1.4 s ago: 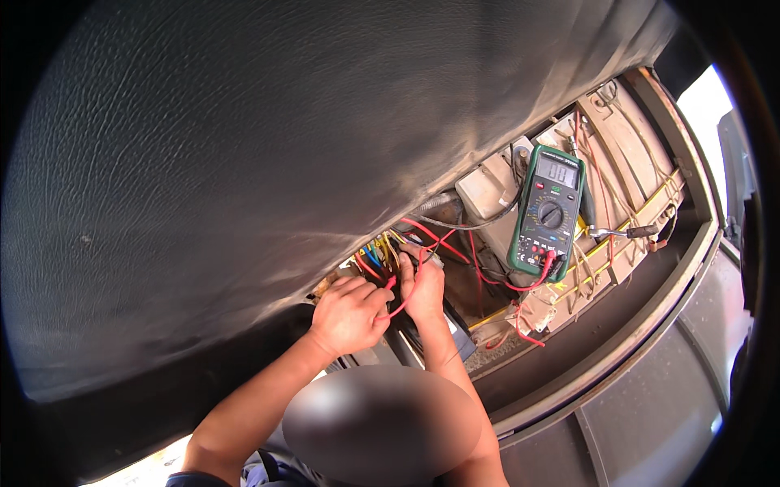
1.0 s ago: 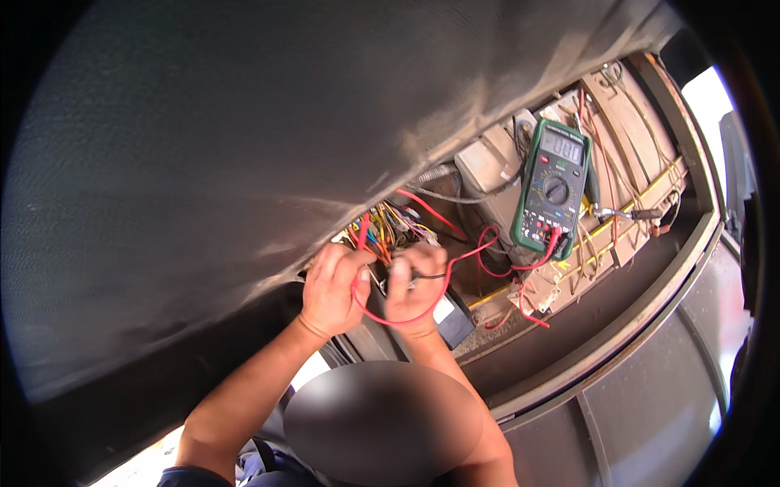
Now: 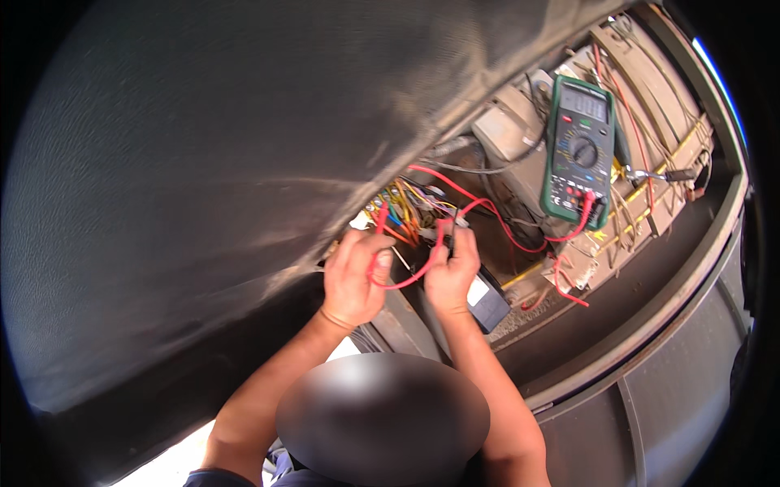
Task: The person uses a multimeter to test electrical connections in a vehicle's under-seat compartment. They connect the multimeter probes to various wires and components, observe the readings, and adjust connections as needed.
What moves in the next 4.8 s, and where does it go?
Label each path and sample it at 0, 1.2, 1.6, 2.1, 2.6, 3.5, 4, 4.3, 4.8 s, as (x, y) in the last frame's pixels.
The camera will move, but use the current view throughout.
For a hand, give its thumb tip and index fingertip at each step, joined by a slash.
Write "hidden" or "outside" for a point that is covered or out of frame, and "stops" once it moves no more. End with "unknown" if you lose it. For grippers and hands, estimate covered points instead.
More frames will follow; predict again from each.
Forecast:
black multimeter probe: (450, 242) (469, 229) (486, 228) (469, 228) (487, 231) (447, 239) (443, 241) (447, 242) (456, 244)
right hand: (440, 245)/(439, 226) (455, 228)/(456, 220) (472, 223)/(470, 216) (461, 233)/(456, 230) (478, 229)/(477, 232) (436, 235)/(438, 235) (455, 222)/(445, 229) (457, 226)/(447, 230) (462, 230)/(454, 226)

